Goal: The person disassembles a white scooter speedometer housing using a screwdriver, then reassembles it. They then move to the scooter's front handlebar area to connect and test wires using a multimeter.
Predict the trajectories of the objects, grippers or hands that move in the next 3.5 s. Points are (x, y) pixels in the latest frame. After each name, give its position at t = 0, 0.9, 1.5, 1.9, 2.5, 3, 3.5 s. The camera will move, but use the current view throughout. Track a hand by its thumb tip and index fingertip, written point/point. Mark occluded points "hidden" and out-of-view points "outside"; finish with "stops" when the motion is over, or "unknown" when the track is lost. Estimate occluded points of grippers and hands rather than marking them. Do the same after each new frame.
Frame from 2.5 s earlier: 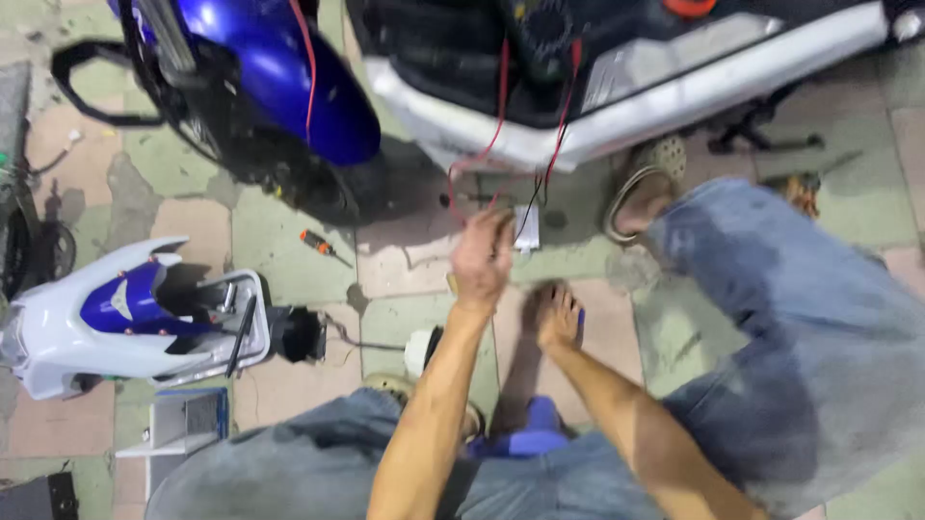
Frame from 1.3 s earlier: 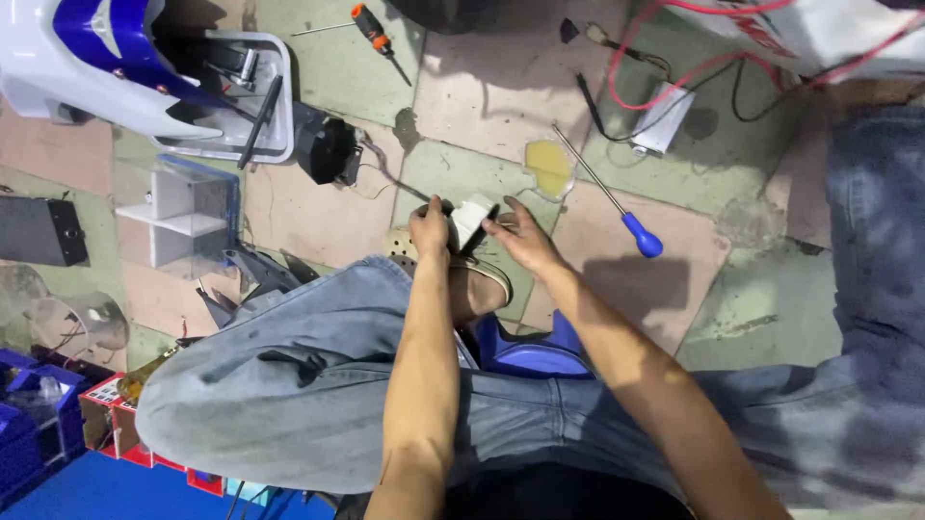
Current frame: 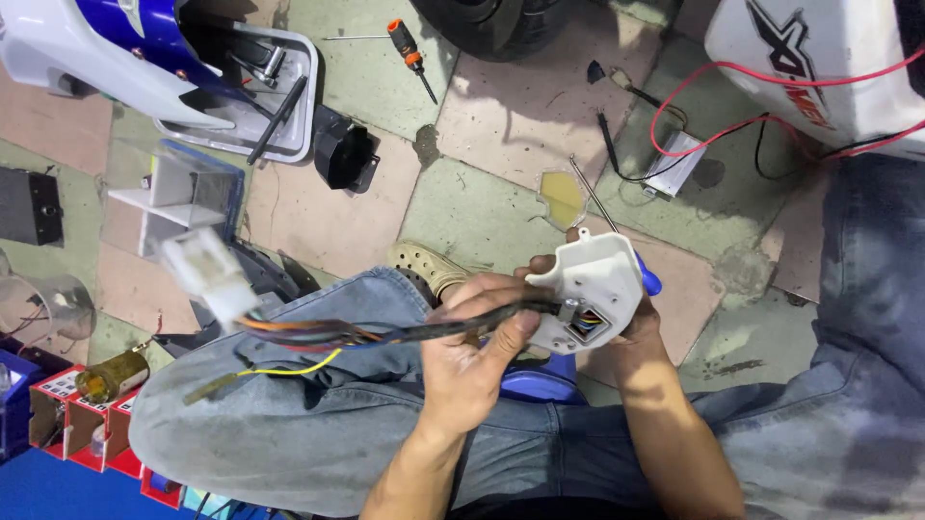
white speedometer housing with wire harness: (593, 292) (575, 276) (514, 239) (495, 239) (473, 236) (463, 230) (475, 230)
long blue-handled screwdriver: (613, 225) (613, 225) (613, 225) (612, 231) (655, 283) (636, 365) (627, 363)
left hand: (533, 311)/(539, 296) (521, 267)/(523, 255) (470, 213)/(519, 208) (439, 210)/(521, 215) (418, 216)/(498, 208) (410, 221)/(477, 197) (416, 222)/(486, 204)
right hand: (648, 290)/(569, 238) (610, 301)/(571, 223) (580, 258)/(591, 227) (618, 265)/(643, 254) (674, 367)/(695, 334) (695, 438)/(704, 405) (681, 435)/(693, 401)

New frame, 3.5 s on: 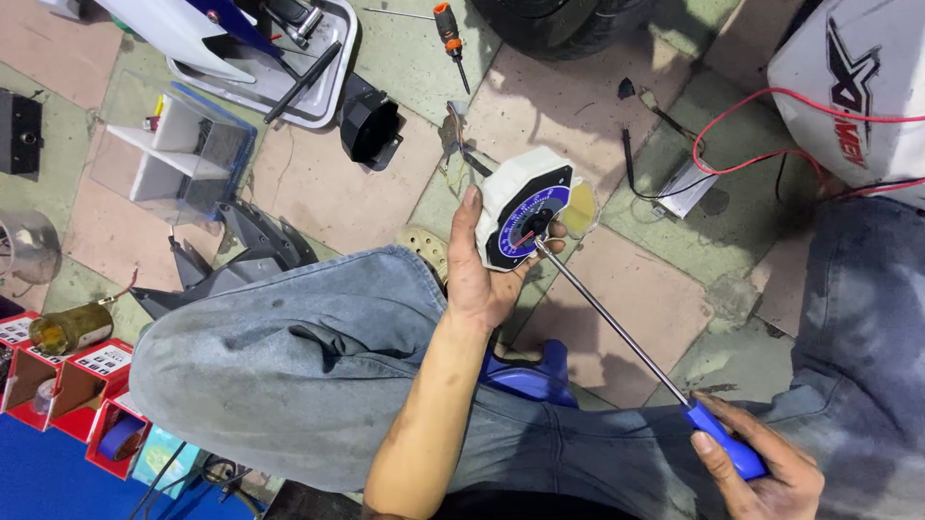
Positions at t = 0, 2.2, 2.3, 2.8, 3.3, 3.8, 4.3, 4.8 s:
white speedometer housing with wire harness: (525, 209) (496, 213) (496, 213) (496, 213) (504, 207) (432, 239) (472, 244) (475, 245)
long blue-handled screwdriver: (647, 360) (844, 361) (834, 357) (699, 318) (660, 293) (669, 353) (659, 380) (671, 384)
right hand: (692, 432)/(706, 401) (774, 407)/(787, 387) (770, 403)/(779, 392) (694, 361)/(700, 345) (675, 347)/(683, 328) (729, 419)/(729, 383) (742, 447)/(756, 414) (758, 452)/(769, 417)

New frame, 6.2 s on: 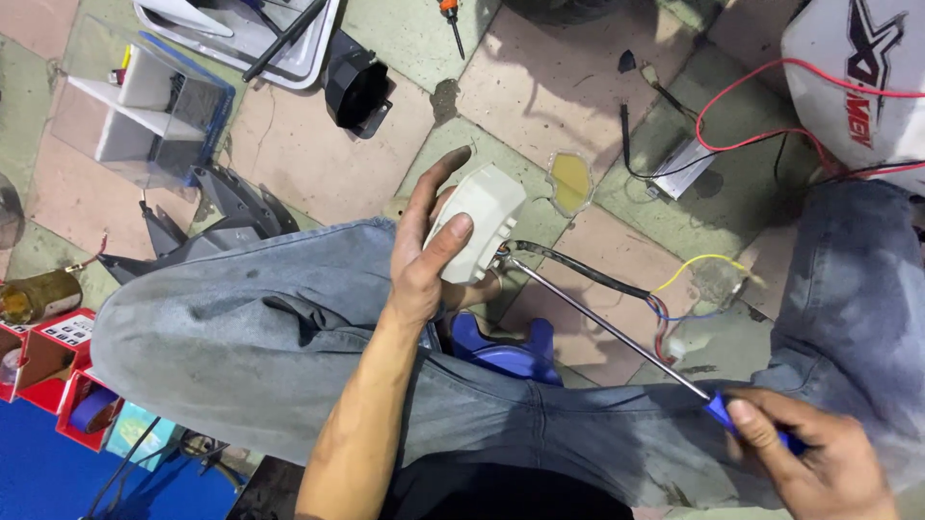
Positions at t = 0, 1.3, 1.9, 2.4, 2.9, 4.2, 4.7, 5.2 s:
white speedometer housing with wire harness: (474, 222) (533, 259) (541, 275) (571, 303) (576, 320) (539, 289) (531, 251) (492, 240)
long blue-handled screwdriver: (658, 361) (759, 401) (784, 418) (819, 435) (799, 403) hidden (754, 356) hidden
left hand: (463, 224)/(463, 153) (540, 255)/(537, 197) (573, 286)/(555, 211) (632, 329)/(612, 236) (635, 349)/(637, 262) (589, 283)/(595, 239) (556, 253)/(548, 189) (487, 207)/(515, 186)
right hand: (732, 412)/(734, 441) (606, 335)/(611, 329) (607, 314)/(602, 305) (618, 346)/(618, 347) (624, 369)/(618, 356) outside (656, 218)/(659, 216) (578, 264)/(584, 247)

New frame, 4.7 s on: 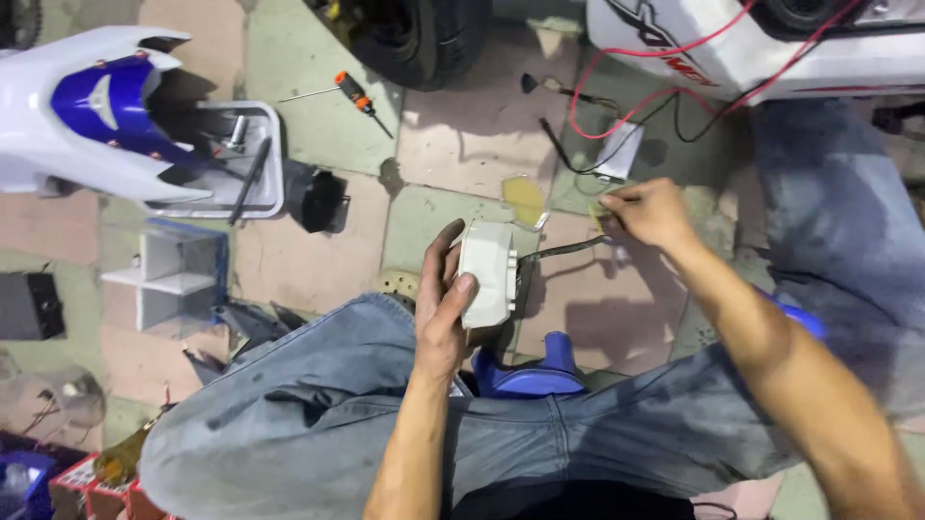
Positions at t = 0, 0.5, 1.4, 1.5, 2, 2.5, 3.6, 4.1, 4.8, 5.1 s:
white speedometer housing with wire harness: (488, 274) (459, 272) (491, 267) (502, 263) (522, 272) (502, 288) (510, 293) (476, 269) (451, 275) (445, 277)
long blue-handled screwdriver: (744, 296) hidden hidden hidden (563, 338) hidden hidden (577, 349) (577, 289) (593, 309)
left hand: (469, 277)/(460, 222) (415, 256)/(439, 228) (487, 296)/(457, 223) (499, 301)/(458, 222) (532, 311)/(480, 226) (467, 306)/(481, 236) (484, 329)/(487, 238) (448, 288)/(448, 226) (492, 315)/(408, 231) (475, 308)/(404, 237)
right hand: (603, 200)/(608, 197) (557, 266)/(559, 249) (524, 290)/(545, 262) (518, 301)/(533, 220) (554, 290)/(541, 232) (566, 321)/(574, 306) (592, 296)/(585, 300) (551, 320)/(570, 327) (563, 287)/(574, 277) (583, 340)/(579, 349)

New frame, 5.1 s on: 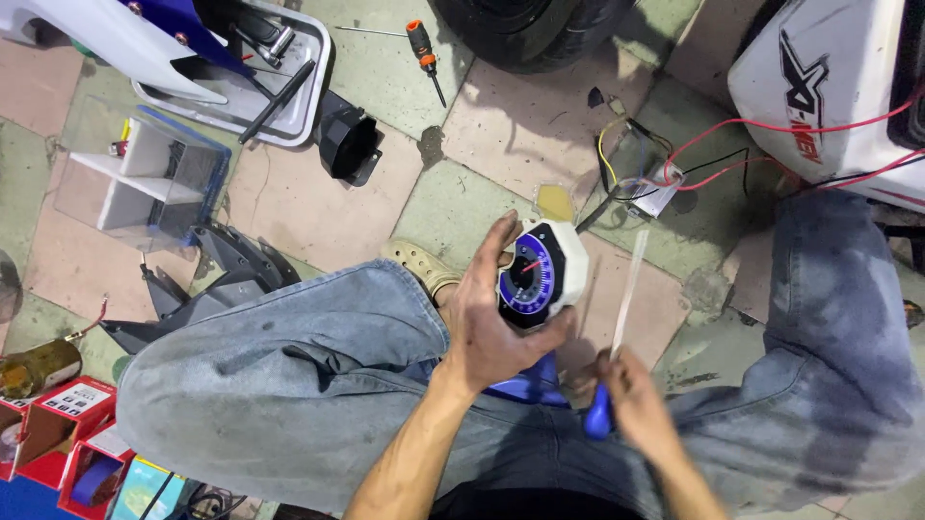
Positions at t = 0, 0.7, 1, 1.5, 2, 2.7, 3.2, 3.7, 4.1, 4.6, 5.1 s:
white speedometer housing with wire harness: (542, 272) (499, 268) (503, 270) (511, 267) (507, 272) (513, 275) (521, 284) (518, 284) (508, 281) (511, 285) (526, 295)
long blue-handled screwdriver: (619, 335) (694, 410) (691, 405) (698, 424) (693, 403) (705, 383) (716, 370) (750, 371) (748, 391) (748, 390) (750, 383)
left hand: (567, 311)/(505, 218) (461, 248)/(495, 220) (467, 250)/(499, 223) (499, 267)/(498, 208) (499, 276)/(493, 213) (505, 268)/(495, 221) (509, 273)/(504, 232) (506, 276)/(502, 234) (488, 269)/(490, 234) (489, 270)/(496, 238) (506, 278)/(517, 246)
right hand: (603, 363)/(594, 370) (775, 477)/(761, 429) (768, 464)/(754, 421) (780, 481)/(748, 447) (761, 466)/(758, 428) (746, 423)/(749, 393) (725, 403)/(723, 394) (732, 383)/(720, 395) (709, 376)/(710, 388) (714, 369)/(694, 374) (569, 335)/(588, 346)

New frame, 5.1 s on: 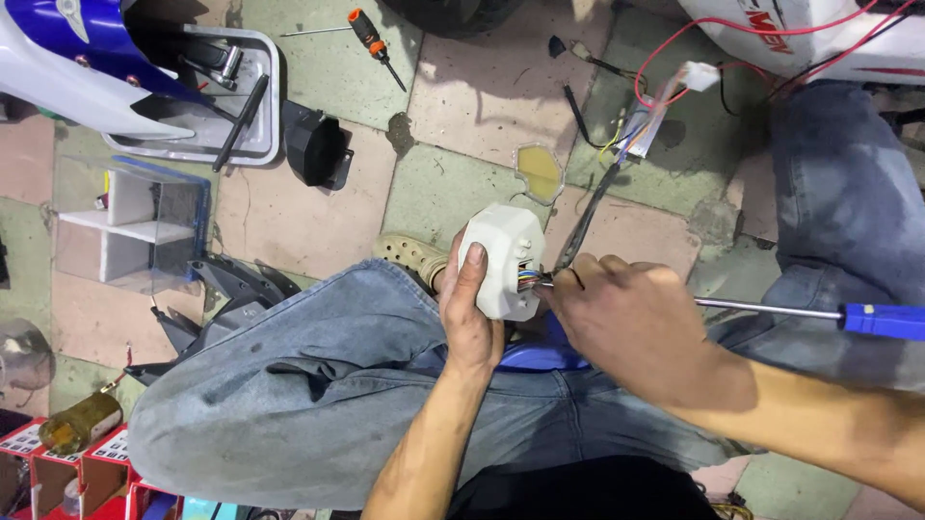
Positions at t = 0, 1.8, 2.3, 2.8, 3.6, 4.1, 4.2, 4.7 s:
white speedometer housing with wire harness: (502, 261) (534, 255) (540, 254) (534, 248) (540, 253) (547, 253) (553, 256) (563, 258)
long blue-handled screwdriver: (744, 305) hidden hidden (678, 378) (660, 379) (663, 387) (667, 393) (690, 382)
left hand: (475, 248)/(485, 215) (521, 227)/(521, 216) (530, 225)/(529, 215) (513, 238)/(522, 201) (517, 239)/(533, 192) (534, 249)/(538, 193) (542, 256)/(542, 191) (561, 267)/(548, 200)

